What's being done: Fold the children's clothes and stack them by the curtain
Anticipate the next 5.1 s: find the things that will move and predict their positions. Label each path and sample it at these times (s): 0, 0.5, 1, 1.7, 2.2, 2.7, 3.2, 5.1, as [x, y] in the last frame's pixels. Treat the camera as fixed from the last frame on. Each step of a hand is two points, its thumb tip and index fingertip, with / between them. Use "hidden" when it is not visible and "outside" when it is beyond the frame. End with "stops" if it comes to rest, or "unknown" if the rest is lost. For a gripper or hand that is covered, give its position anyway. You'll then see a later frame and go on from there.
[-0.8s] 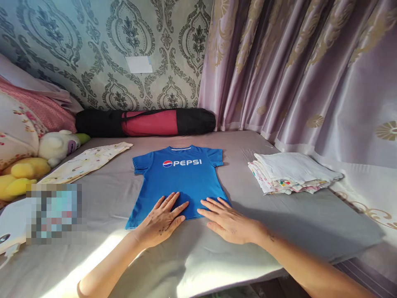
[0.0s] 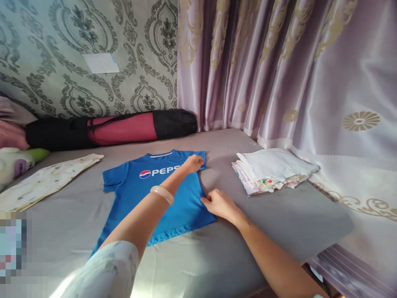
left hand: [202, 163]/[204, 163] [207, 157]/[202, 155] [201, 154]/[202, 154] [173, 150]/[173, 151] [176, 162]/[173, 154] [175, 169]/[175, 157] [175, 171]/[170, 160] unknown
right hand: [203, 198]/[209, 207] [202, 206]/[207, 211] [202, 208]/[205, 210] [198, 220]/[188, 211] [188, 216]/[187, 223] [178, 163]/[178, 158] [175, 158]/[178, 152] [183, 156]/[183, 152]

